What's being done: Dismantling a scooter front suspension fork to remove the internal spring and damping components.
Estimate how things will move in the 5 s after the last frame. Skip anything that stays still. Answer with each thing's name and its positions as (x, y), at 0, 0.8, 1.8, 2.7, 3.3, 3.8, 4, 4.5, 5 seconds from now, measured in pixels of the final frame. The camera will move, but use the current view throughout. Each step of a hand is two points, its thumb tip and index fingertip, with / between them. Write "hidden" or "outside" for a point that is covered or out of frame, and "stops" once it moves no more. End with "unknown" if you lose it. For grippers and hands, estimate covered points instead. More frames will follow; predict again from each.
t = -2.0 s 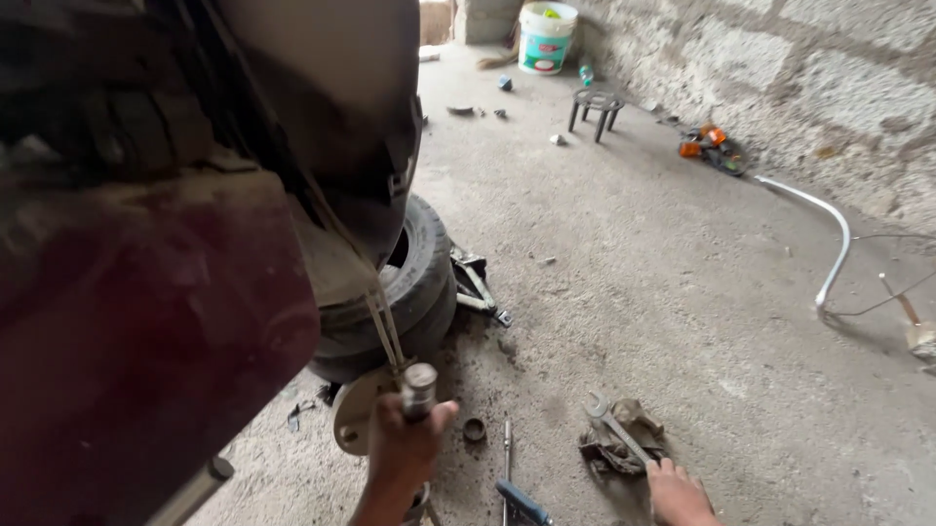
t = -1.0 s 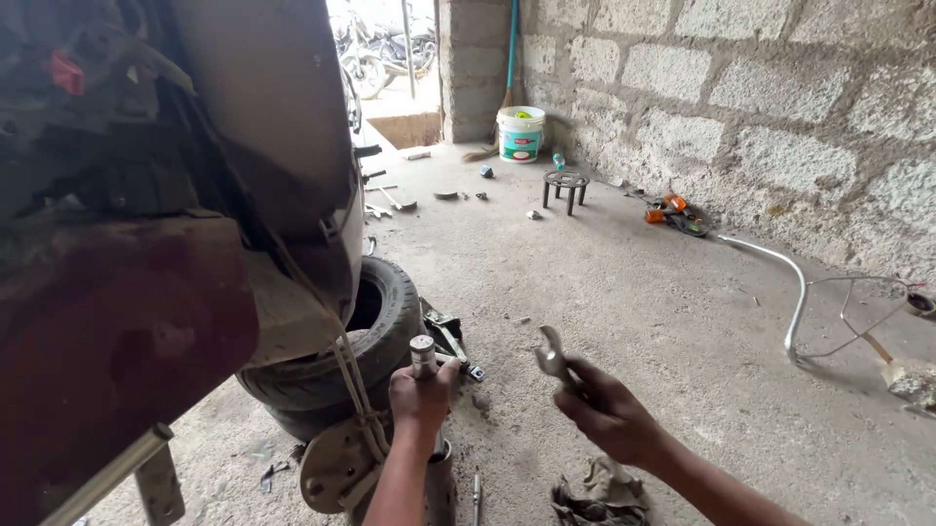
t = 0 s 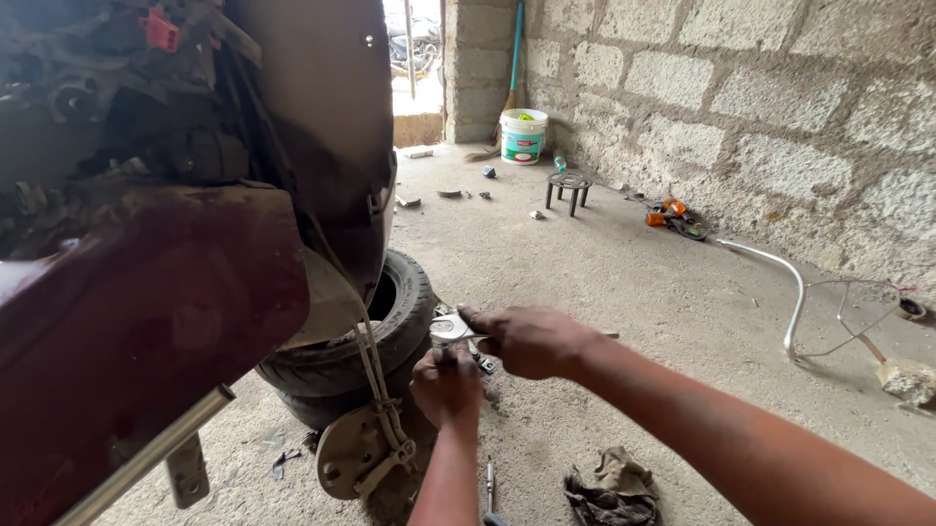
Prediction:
metal suspension fork leg: (453, 416) (478, 442) (464, 418) (484, 426) (463, 422) (479, 435) (535, 431) (510, 417) (517, 437)
large open-ended wrench: (524, 333) (570, 356) (553, 352) (562, 309) (557, 317) (567, 330) (610, 338) (590, 366) (599, 301)
left hand: (463, 343)/(462, 354) (505, 365)/(509, 370) (473, 361)/(476, 381) (513, 370)/(494, 371) (460, 323)/(473, 343) (532, 398)/(535, 355) (594, 444)/(587, 394) (536, 343)/(543, 355) (575, 386)/(555, 365)
right hand: (486, 343)/(466, 309) (495, 354)/(491, 349) (493, 345)/(490, 336) (510, 314)/(478, 296) (491, 329)/(480, 315) (541, 355)/(519, 331) (605, 358)/(624, 351) (583, 347)/(592, 335) (579, 298)/(614, 318)

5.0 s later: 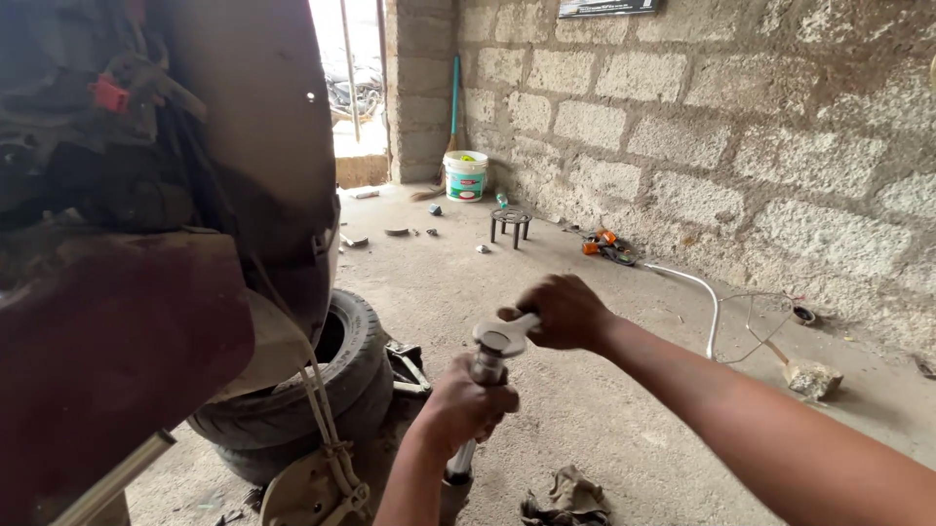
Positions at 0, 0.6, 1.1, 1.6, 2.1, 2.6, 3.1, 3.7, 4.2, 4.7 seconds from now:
metal suspension fork leg: (464, 453) (427, 480) (417, 464) (398, 461) (407, 476) (411, 468) (418, 461) (412, 473) (419, 486) (411, 477)
large open-ended wrench: (532, 319) (476, 367) (472, 363) (553, 397) (551, 401) (461, 341) (419, 349) (412, 367) stops
left hand: (514, 399)/(495, 380) (463, 429)/(448, 430) (437, 424)/(426, 415) (409, 425)/(398, 414) (395, 352)/(409, 376) (379, 349)/(394, 383) (220, 496)/(239, 504) outside outside (265, 507)/(280, 513)
right hand: (515, 318)/(547, 333) (456, 377)/(462, 379) (465, 358)/(472, 365) (541, 419)/(549, 429) (544, 415)/(553, 429) (423, 338)/(433, 360) (384, 367)/(387, 367) (370, 388)/(388, 373) (374, 387)/(386, 377) (377, 385)/(379, 388)

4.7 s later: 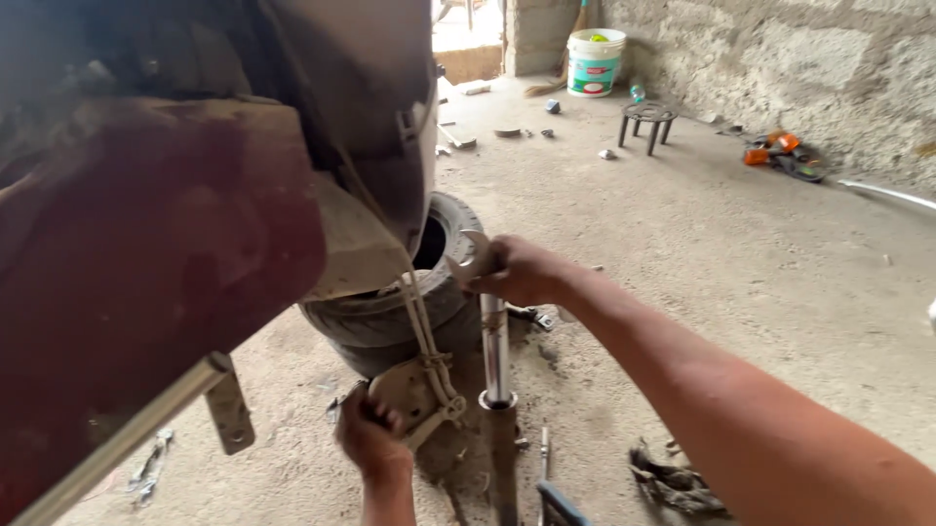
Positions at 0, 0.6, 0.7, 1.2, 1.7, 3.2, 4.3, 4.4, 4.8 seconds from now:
metal suspension fork leg: (497, 394) (481, 404) (480, 405) (462, 415) (446, 410) (458, 390) (481, 408) (485, 402) (490, 404)
large open-ended wrench: (509, 281) (496, 290) (505, 290) (628, 330) (550, 259) (548, 278) (584, 279) (590, 279) (603, 280)
left hand: (355, 393)/(368, 402) (507, 346)/(492, 363) (503, 346)/(488, 364) (471, 355)/(456, 371) (458, 355)/(445, 371) (464, 336)/(472, 359) (518, 367)/(500, 372) (512, 358)/(504, 369) (499, 359)/(503, 372)
right hand: (465, 291)/(468, 294) (449, 310)/(445, 302) (467, 302)/(460, 299) (582, 357)/(597, 363) (513, 268)/(497, 271) (451, 302)/(453, 290) (493, 313)/(478, 303) (497, 306)/(488, 305) (504, 307)/(505, 310)

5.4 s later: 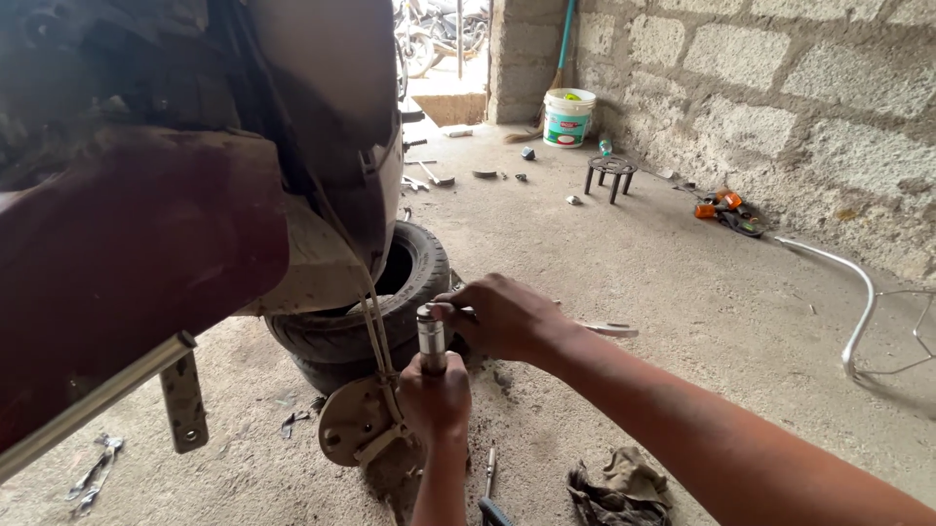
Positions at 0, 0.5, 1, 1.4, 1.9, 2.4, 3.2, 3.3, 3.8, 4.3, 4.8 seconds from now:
metal suspension fork leg: (436, 416) (446, 432) (439, 413) (436, 422) (423, 422) (429, 430) (425, 417) (435, 432) (448, 424) stops
large open-ended wrench: (526, 321) (525, 309) (526, 308) (521, 301) (503, 303) (501, 303) (517, 304) (527, 302) (552, 320) (532, 317) (546, 305)
left hand: (456, 364)/(456, 377) (478, 372)/(460, 387) (450, 346)/(454, 373) (454, 352)/(450, 361) (439, 316)/(437, 326) (452, 313)/(449, 326) (442, 337)/(445, 345) (458, 351)/(456, 355) (472, 348)/(477, 358) (485, 361)/(480, 344) (474, 336)/(472, 348)
right hand: (436, 316)/(450, 333) (452, 329)/(431, 313) (448, 317)/(437, 307) (469, 300)/(472, 305) (447, 312)/(436, 291) (429, 329)/(411, 312) (429, 323)/(433, 315) (443, 325)/(441, 319) (466, 329)/(462, 322) (465, 337)/(444, 314) (469, 320)/(458, 308)

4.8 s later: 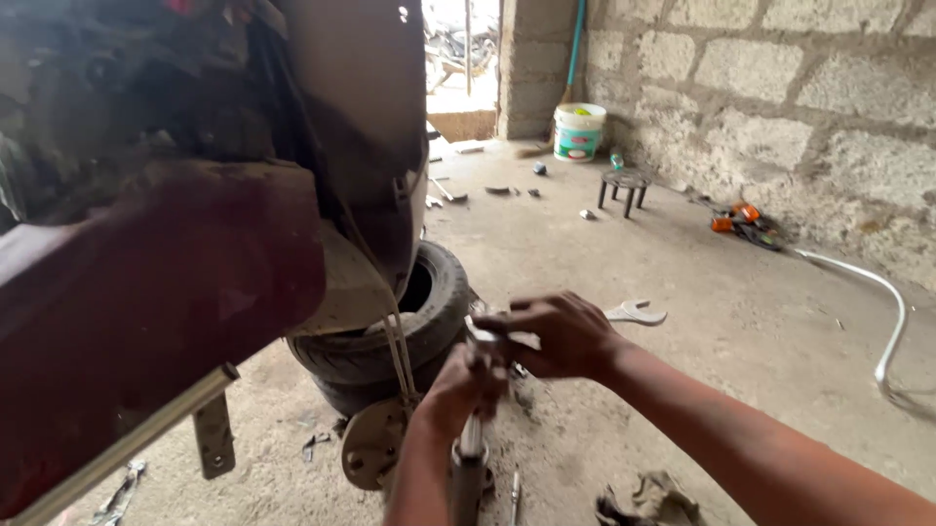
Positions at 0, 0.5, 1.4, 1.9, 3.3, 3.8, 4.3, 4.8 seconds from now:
metal suspension fork leg: (471, 441) (449, 448) (454, 429) (469, 445) (468, 438) (468, 442) (467, 448) (469, 432)
large open-ended wrench: (566, 320) (573, 336) (546, 343) (546, 316) (547, 311) (545, 327) (552, 322) (555, 321)
left hand: (491, 352)/(490, 364) (490, 371)/(496, 384) (473, 367)/(476, 382) (496, 410)/(490, 390) (497, 380)/(487, 385) (501, 384)/(486, 384) (504, 388)/(486, 379) (492, 364)/(490, 376)
right hand: (488, 336)/(476, 324) (487, 348)/(485, 341) (462, 329)/(477, 337) (474, 337)/(454, 322) (495, 305)/(481, 294) (480, 330)/(461, 314) (482, 335)/(457, 317) (482, 331)/(465, 318)

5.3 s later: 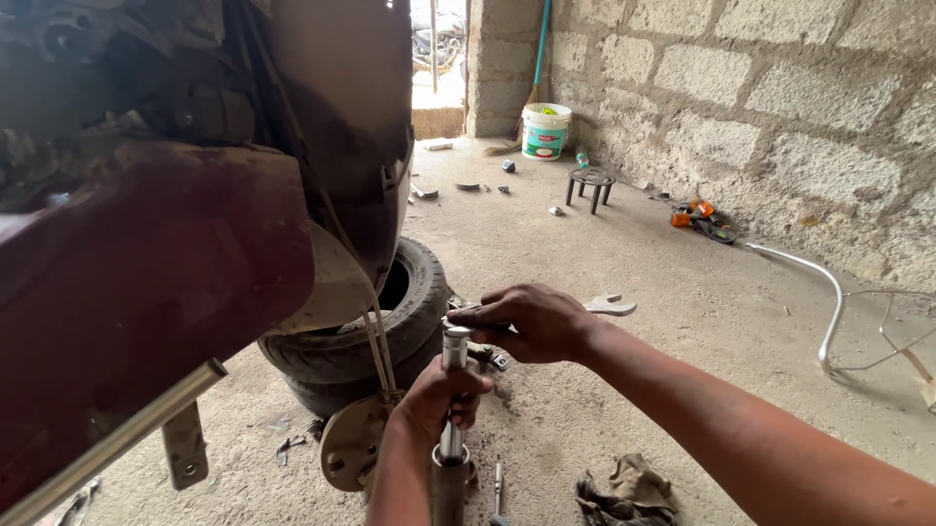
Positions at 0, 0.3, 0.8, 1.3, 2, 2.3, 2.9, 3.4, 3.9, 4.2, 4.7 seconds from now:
metal suspension fork leg: (452, 443) (448, 427) (461, 436) (450, 439) (443, 436) (456, 457) (454, 454) (451, 446) (450, 440) (461, 464) (444, 450)
large open-ended wrench: (541, 314) (544, 314) (547, 314) (540, 313) (548, 320) (549, 316) (542, 325) (542, 329) (540, 329) (546, 328) (535, 334)
left hand: (491, 379)/(473, 376) (465, 358)/(467, 371) (497, 378)/(481, 377) (490, 380)/(477, 379) (466, 358)/(469, 369) (490, 391)/(478, 388) (473, 378)/(474, 385) (470, 366)/(476, 376) (464, 364)/(469, 374) (485, 388)/(477, 382) (463, 372)/(462, 377)
right hand: (474, 336)/(452, 322) (466, 320)/(465, 323) (469, 330)/(458, 327) (465, 336)/(448, 328) (466, 326)/(475, 337) (474, 341)/(469, 334) (461, 341)/(468, 347) (467, 339)/(469, 347) (454, 341)/(472, 350) (465, 345)/(460, 343) (449, 344)/(464, 352)

